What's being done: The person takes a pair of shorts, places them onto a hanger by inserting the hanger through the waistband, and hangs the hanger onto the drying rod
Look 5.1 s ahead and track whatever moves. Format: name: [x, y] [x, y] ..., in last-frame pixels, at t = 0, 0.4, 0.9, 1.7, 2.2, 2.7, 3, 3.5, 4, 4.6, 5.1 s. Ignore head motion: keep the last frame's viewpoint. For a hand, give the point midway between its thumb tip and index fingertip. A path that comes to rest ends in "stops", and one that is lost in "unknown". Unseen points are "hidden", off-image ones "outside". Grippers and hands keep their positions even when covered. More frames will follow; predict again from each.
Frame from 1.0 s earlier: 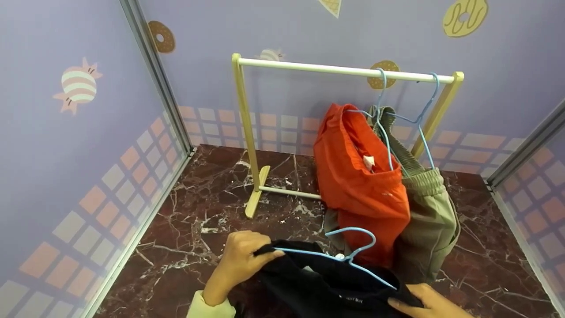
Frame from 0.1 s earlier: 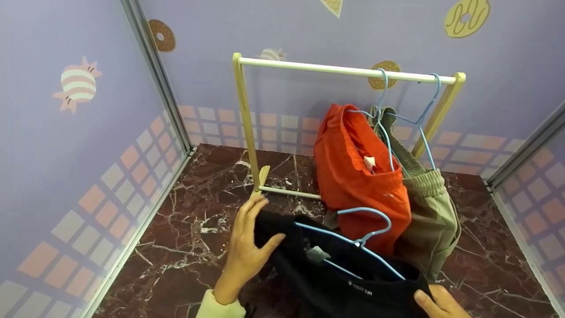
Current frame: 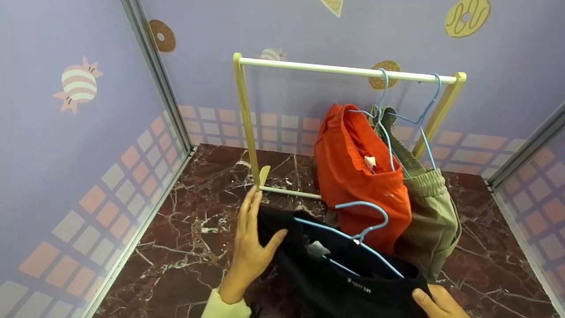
black shorts: [340, 279] [344, 269] [340, 250] [331, 222] [322, 199] [315, 186] [310, 180] [304, 176] [303, 175] [300, 173] [296, 175]
light blue wire hanger: [356, 239] [353, 226] [353, 192] [342, 161] [336, 137] [323, 121] [313, 114] [308, 107] [305, 108] [301, 105] [298, 107]
left hand: [270, 207] [278, 205] [297, 219] [306, 228] [308, 232] [309, 242] [308, 244] [304, 244] stops
right hand: [403, 285] [400, 282] [390, 261] [370, 227] [356, 204] [342, 183] [332, 173] [324, 164] [320, 162] [317, 160] [311, 157]

